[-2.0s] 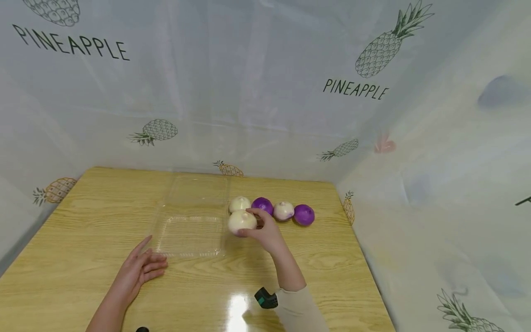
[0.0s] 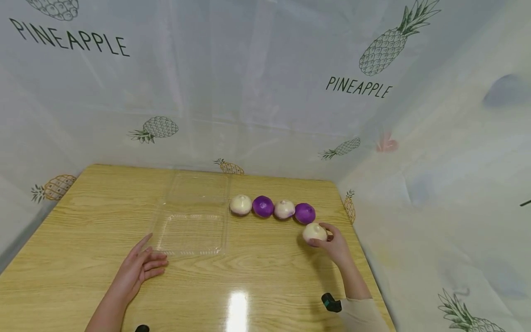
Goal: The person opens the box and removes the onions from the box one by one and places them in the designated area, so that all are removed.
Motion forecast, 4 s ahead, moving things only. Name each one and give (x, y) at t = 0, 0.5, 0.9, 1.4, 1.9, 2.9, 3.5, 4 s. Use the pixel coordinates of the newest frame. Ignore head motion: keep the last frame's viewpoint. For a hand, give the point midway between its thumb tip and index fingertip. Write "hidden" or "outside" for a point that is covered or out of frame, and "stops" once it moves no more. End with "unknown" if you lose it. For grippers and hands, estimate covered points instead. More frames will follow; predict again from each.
white onion: (314, 234) (322, 228) (325, 222) (327, 216) stops
right hand: (318, 234) (326, 227) (330, 221) (332, 214) stops

